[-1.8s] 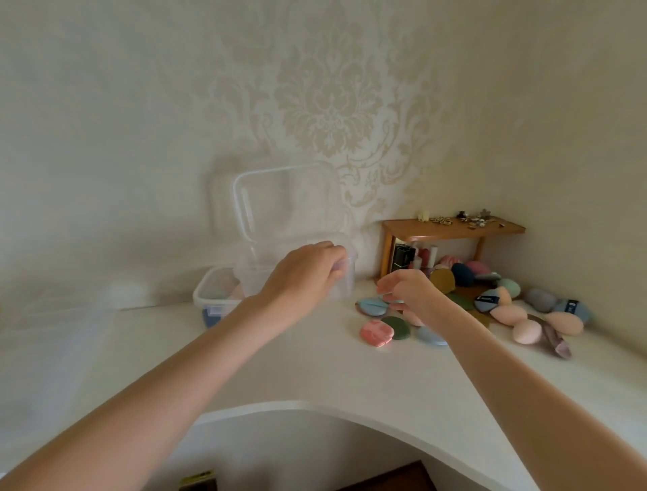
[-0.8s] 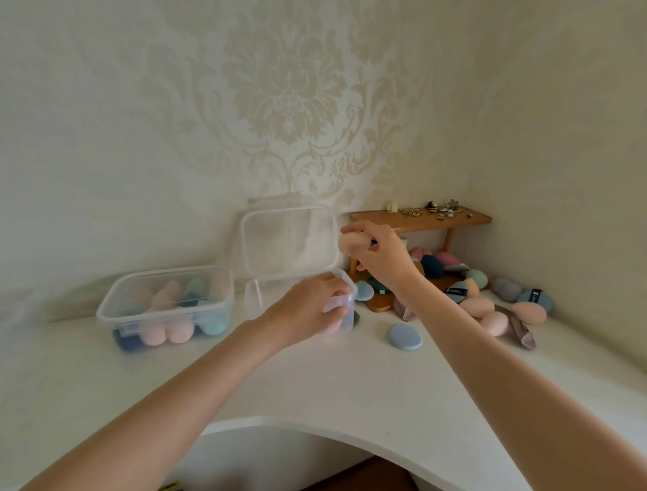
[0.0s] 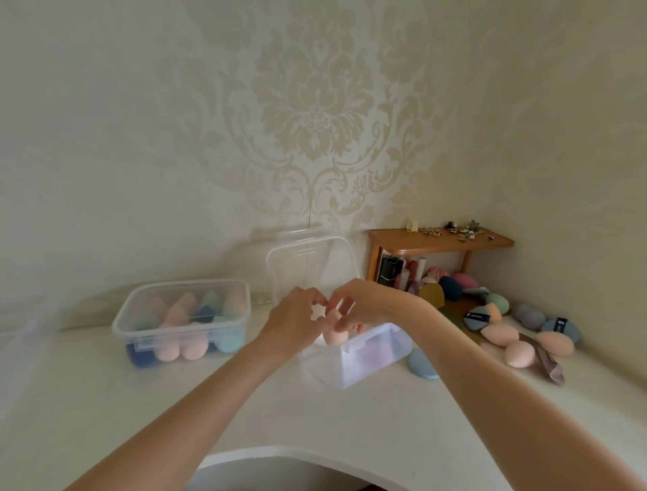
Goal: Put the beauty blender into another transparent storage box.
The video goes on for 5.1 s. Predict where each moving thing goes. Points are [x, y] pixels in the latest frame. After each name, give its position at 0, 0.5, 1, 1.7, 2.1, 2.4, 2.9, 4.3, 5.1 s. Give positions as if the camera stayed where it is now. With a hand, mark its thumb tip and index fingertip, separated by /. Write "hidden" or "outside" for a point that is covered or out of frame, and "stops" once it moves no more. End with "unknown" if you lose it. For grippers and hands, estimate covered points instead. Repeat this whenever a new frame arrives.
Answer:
clear storage box with hinged lid: [349, 339] [355, 332] [358, 329] [369, 328] [366, 329] [363, 330] [365, 335] [393, 312] [463, 357]
light pink teardrop sponge: [335, 328] [329, 326] [324, 329] [329, 331] [332, 332] [334, 333] [335, 343] hidden hidden
peach-pink teardrop sponge: [499, 334] [499, 334] [499, 334] [448, 308] [415, 292] [388, 278] [352, 333] [377, 314] [452, 353]
left hand: [328, 313]/[327, 297] [299, 295]/[317, 285] [325, 314]/[337, 290] [327, 318]/[341, 290] [324, 317]/[339, 291] [329, 318]/[339, 295] [354, 328]/[342, 298] [369, 302]/[356, 279] [449, 349]/[443, 310]
right hand: [337, 328]/[325, 313] [331, 328]/[338, 310] [336, 318]/[332, 315] [467, 332]/[474, 312] [480, 320]/[473, 291] [390, 277]/[393, 260] [368, 328]/[355, 331] [445, 291]/[444, 285] [538, 348]/[530, 344]

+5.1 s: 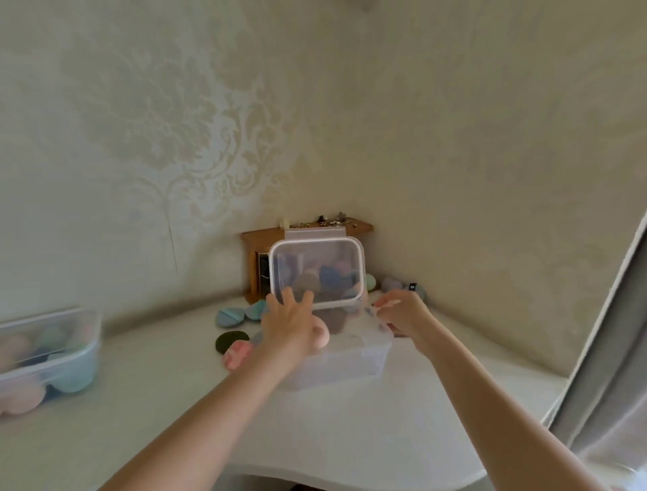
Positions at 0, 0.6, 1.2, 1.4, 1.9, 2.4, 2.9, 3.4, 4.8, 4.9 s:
clear storage box with hinged lid: [330, 334] [282, 331] [281, 330] [286, 329] [284, 326] [287, 332] [283, 327] stops
light pink teardrop sponge: hidden hidden hidden [258, 348] [265, 371] stops
peach-pink teardrop sponge: [317, 333] [271, 330] [271, 331] [273, 327] [276, 327] [277, 330] [265, 333] [265, 333] [265, 333] hidden
pale pink egg-shaped sponge: hidden [297, 322] [304, 337] [304, 335] [303, 335] [303, 335] [297, 339] stops
orange teardrop sponge: [356, 293] [356, 293] [356, 293] [351, 295] [336, 302] [316, 312] [316, 318] [317, 324] [302, 329] [302, 329]
peach teardrop sponge: [406, 304] [406, 304] [406, 304] [406, 304] [406, 304] [406, 304] [406, 304] [406, 304] [295, 309] [295, 309]
left hand: [314, 330]/[308, 297] [287, 324]/[271, 297] [306, 332]/[288, 300] [313, 328]/[299, 297] [311, 328]/[297, 297] [312, 330]/[299, 295] [307, 328]/[301, 297] [325, 330]/[303, 293] [278, 339]/[271, 335] [278, 358]/[281, 349]
right hand: [382, 312]/[374, 310] [297, 326]/[299, 315] [300, 328]/[307, 328] [314, 305]/[315, 316] [360, 275]/[358, 277] [314, 317]/[309, 298] [305, 317]/[298, 309] [324, 304]/[331, 311] [291, 298]/[289, 298] [292, 299]/[290, 299]

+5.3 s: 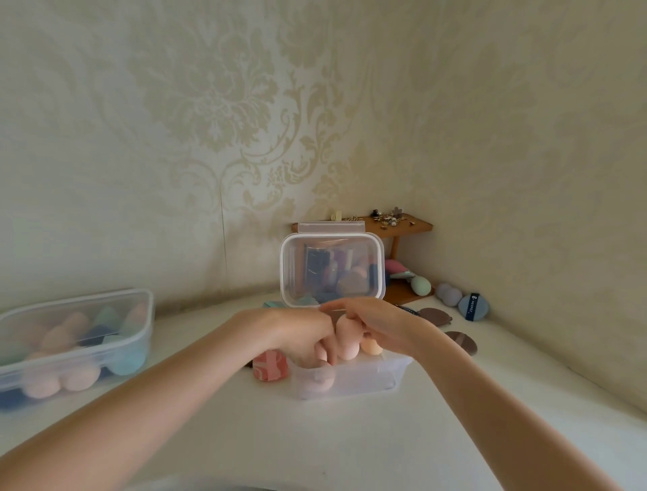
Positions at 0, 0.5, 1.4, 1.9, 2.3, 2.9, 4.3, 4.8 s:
light pink teardrop sponge: [317, 375] [308, 348] [313, 327] [317, 310] [312, 337] [308, 329] [304, 336] [297, 332]
peach teardrop sponge: [350, 329] [344, 350] [348, 346] [351, 346] [351, 346] [349, 346] hidden [350, 337]
left hand: [323, 358]/[335, 363] [312, 345]/[311, 337] [306, 327]/[315, 311] [324, 298]/[307, 299] [320, 323]/[336, 318] [307, 320]/[313, 309] [307, 322]/[315, 318] [313, 320]/[329, 323]
right hand: [334, 307]/[316, 312] [330, 328]/[326, 338] [336, 323]/[341, 329] [338, 323]/[341, 324] [340, 325]/[340, 325] [342, 334]/[326, 331] [349, 334]/[343, 334] [350, 317]/[331, 318]

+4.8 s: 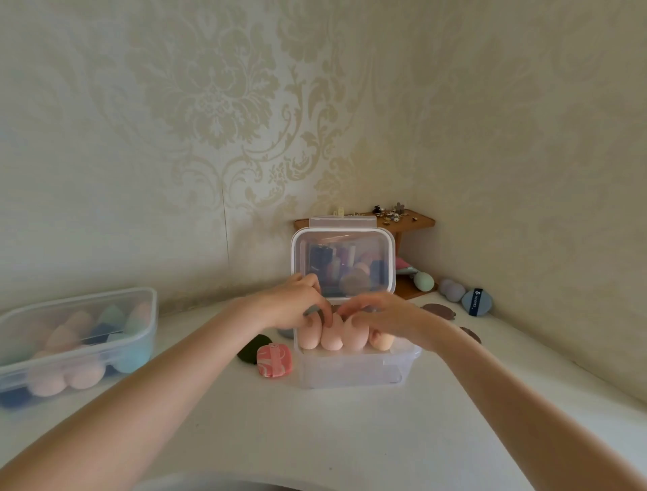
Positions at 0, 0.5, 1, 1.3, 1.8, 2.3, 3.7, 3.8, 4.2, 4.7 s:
peach teardrop sponge: [355, 333] [313, 341] [305, 353] [307, 354] [304, 354] stops
navy blue sponge: hidden hidden hidden [389, 272] [404, 253] [340, 347] [331, 352] stops
pale pink gourd-shaped sponge: hidden hidden hidden hidden hidden hidden hidden hidden [372, 297] [357, 334]
left hand: [316, 316]/[333, 320] [316, 323]/[326, 318] [310, 345]/[337, 314] [314, 344]/[342, 315] [314, 341]/[339, 317] [312, 346]/[342, 315] [334, 338]/[330, 316] stops
right hand: [354, 314]/[335, 314] [314, 344]/[313, 335] [351, 285]/[369, 298] [394, 276]/[378, 268] [397, 247]/[402, 246] [336, 352]/[332, 331] [370, 269]/[371, 268] [375, 270]/[378, 264] [372, 297]/[366, 287] [347, 353]/[347, 334]

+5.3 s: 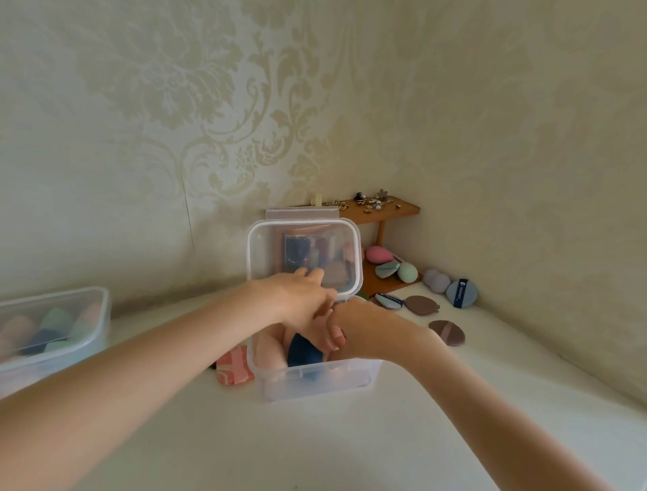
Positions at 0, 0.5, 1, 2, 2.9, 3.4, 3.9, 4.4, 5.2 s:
pale pink gourd-shaped sponge: [332, 339] [332, 345] [330, 344] [331, 347] [330, 348] [327, 353] hidden hidden hidden
hot pink sponge: [379, 254] [377, 253] [393, 242] [357, 349] stops
mint green sponge: [407, 272] [407, 272] [407, 272] hidden [363, 285] [335, 324] [310, 343] [291, 343] [271, 371]
left hand: [340, 350]/[327, 314] [337, 345]/[327, 308] [336, 345]/[327, 312] [334, 348]/[328, 315] [336, 350]/[322, 310] [319, 327]/[314, 298] [305, 328]/[298, 318] [278, 354]/[287, 332] [284, 336]/[287, 327]
right hand: [323, 348]/[323, 350] [380, 262]/[371, 257] [385, 240]/[377, 238] [356, 286]/[364, 287] [350, 283]/[339, 286] [317, 316]/[307, 321] [296, 330]/[282, 334] [276, 331]/[286, 342] [282, 340]/[290, 353]

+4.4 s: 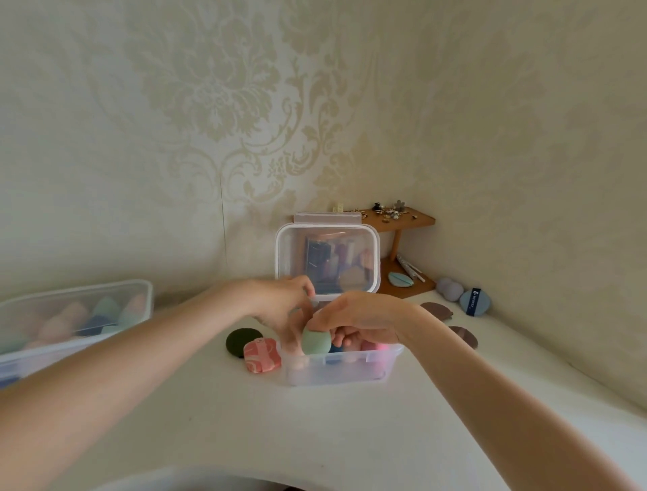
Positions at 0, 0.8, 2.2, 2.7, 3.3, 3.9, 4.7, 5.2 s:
mint green sponge: [316, 338] [297, 364] stops
gray-lilac gourd-shaped sponge: [450, 289] [450, 289] hidden [438, 258] [352, 317] [344, 329] [327, 353] [323, 359]
left hand: [304, 348]/[311, 329] [309, 332]/[311, 324] [371, 348]/[365, 333] [373, 348]/[366, 333] [347, 328]/[347, 312] [330, 309]/[332, 320] [320, 348]/[301, 354] [311, 343]/[312, 347]
right hand: [304, 326]/[312, 338] [310, 334]/[315, 348] [434, 270]/[430, 279] [435, 262]/[449, 255] [349, 303]/[335, 311] [337, 325]/[329, 327] [319, 345]/[326, 335] [321, 336]/[327, 343]

